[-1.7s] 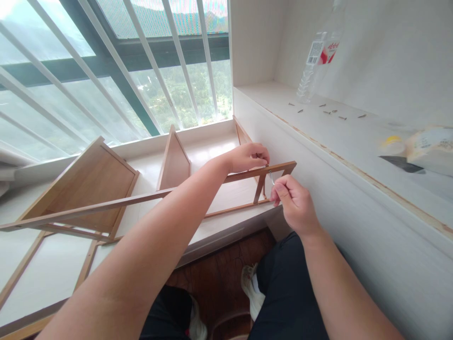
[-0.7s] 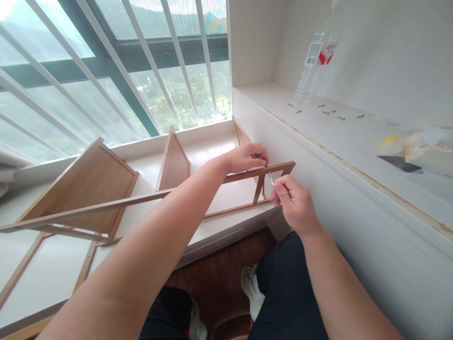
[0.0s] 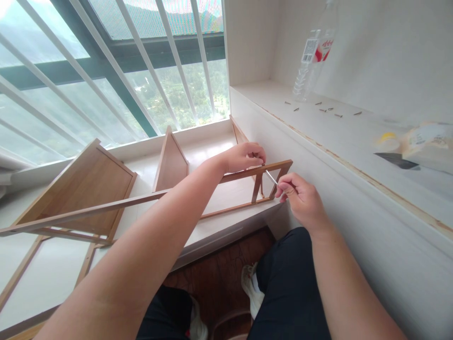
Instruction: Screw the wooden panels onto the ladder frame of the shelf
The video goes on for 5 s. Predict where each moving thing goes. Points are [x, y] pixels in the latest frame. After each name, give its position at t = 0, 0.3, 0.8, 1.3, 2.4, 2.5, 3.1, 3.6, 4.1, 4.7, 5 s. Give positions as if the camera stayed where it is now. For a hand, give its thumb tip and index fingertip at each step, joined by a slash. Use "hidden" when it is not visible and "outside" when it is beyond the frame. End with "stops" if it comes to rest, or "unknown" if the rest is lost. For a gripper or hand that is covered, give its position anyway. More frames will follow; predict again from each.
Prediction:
right hand: [281, 184]/[279, 190] [281, 183]/[280, 188] [281, 183]/[283, 186] [281, 181]/[284, 186] [268, 186]/[270, 190] [269, 185]/[270, 190] [275, 183]/[273, 193] [270, 186]/[273, 196] [268, 187]/[265, 192] [271, 185]/[269, 192] [273, 185]/[271, 192]

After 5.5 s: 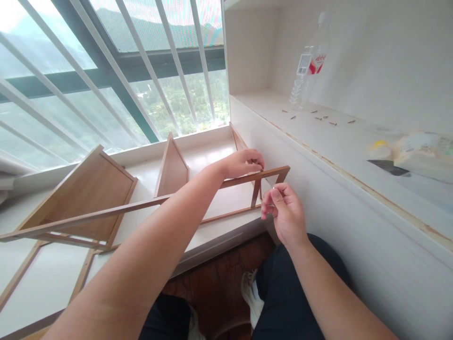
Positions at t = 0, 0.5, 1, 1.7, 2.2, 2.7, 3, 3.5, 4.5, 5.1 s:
small metal screwdriver: [270, 185] [269, 186] [267, 186] [269, 186] [269, 186] [269, 185] [269, 185] [269, 186] [255, 198] [253, 196]
right hand: [274, 190]/[273, 195] [271, 190]/[271, 193] [266, 192]/[267, 196] [269, 192]/[272, 198] [269, 191]/[268, 199] [271, 191]/[270, 196] [271, 192]/[271, 197] [268, 194]/[267, 199] [252, 204]/[253, 210] [257, 200]/[256, 206]

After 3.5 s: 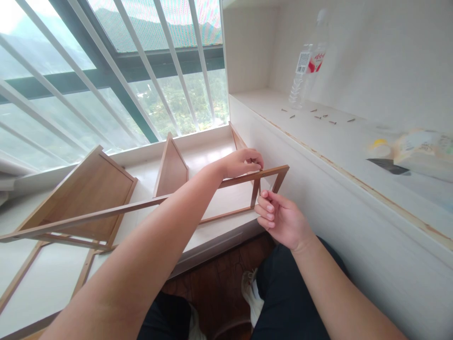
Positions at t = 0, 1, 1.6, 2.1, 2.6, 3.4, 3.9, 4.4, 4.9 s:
small metal screwdriver: [268, 186] [254, 197] [252, 196] [269, 184] stops
right hand: [267, 193]/[266, 199] [251, 203]/[252, 209] [256, 200]/[255, 205] [267, 193]/[270, 196] [268, 191]/[269, 196] [267, 191]/[268, 196] [267, 190]/[267, 193] [269, 189]/[263, 194] [271, 187]/[260, 194]

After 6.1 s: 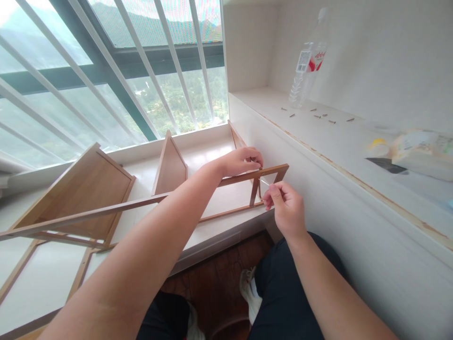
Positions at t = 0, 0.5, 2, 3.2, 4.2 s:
right hand: [271, 185]/[268, 196] [271, 185]/[272, 192] [267, 187]/[269, 195] [268, 184]/[260, 193] [271, 182]/[258, 186]

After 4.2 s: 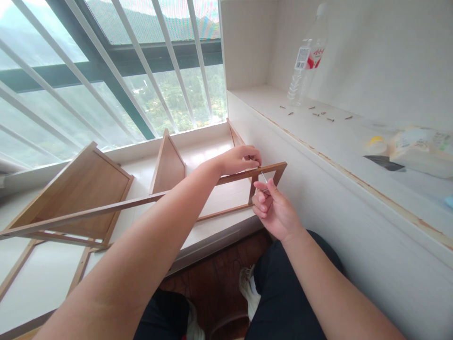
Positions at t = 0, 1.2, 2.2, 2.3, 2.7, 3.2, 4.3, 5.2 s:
small metal screwdriver: [265, 179] [265, 180] [264, 180] [264, 182] [257, 190] [249, 199] [253, 188] hidden
wooden shelf panel: [236, 138] [236, 138] [236, 138] [236, 138] [236, 138] [236, 138] [245, 159] [245, 159]
left hand: [258, 166]/[260, 168] [258, 166]/[261, 169] [258, 166]/[260, 168] [258, 166]/[260, 168] [257, 166]/[260, 168] [258, 163]/[262, 164] [252, 130]/[253, 139] [242, 267]/[232, 295]
right hand: [269, 180]/[256, 185] [269, 180]/[258, 184] [269, 182]/[259, 186] [269, 184]/[258, 188] [255, 192]/[260, 213] [243, 200]/[250, 219] [260, 195]/[255, 215] unknown

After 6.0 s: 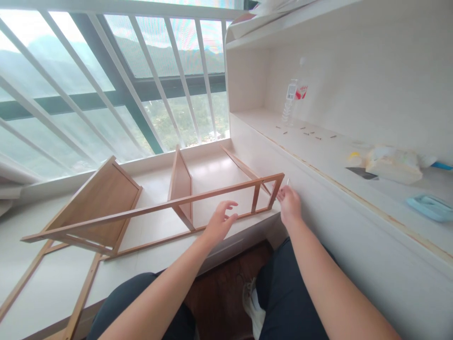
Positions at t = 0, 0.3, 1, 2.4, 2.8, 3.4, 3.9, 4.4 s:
small metal screwdriver: [287, 184] hidden hidden [257, 187] [253, 190] stops
wooden shelf panel: [246, 171] [244, 170] [241, 167] [237, 160] stops
left hand: [236, 215]/[237, 207] [251, 205]/[243, 185] [242, 216]/[239, 207] [244, 184]/[252, 176] stops
right hand: [284, 186]/[279, 190] [272, 187]/[268, 189] [263, 184]/[258, 187] [258, 194]/[261, 202] [254, 196]/[259, 204] [252, 197]/[259, 204] [252, 196]/[260, 204] [248, 197]/[259, 206]

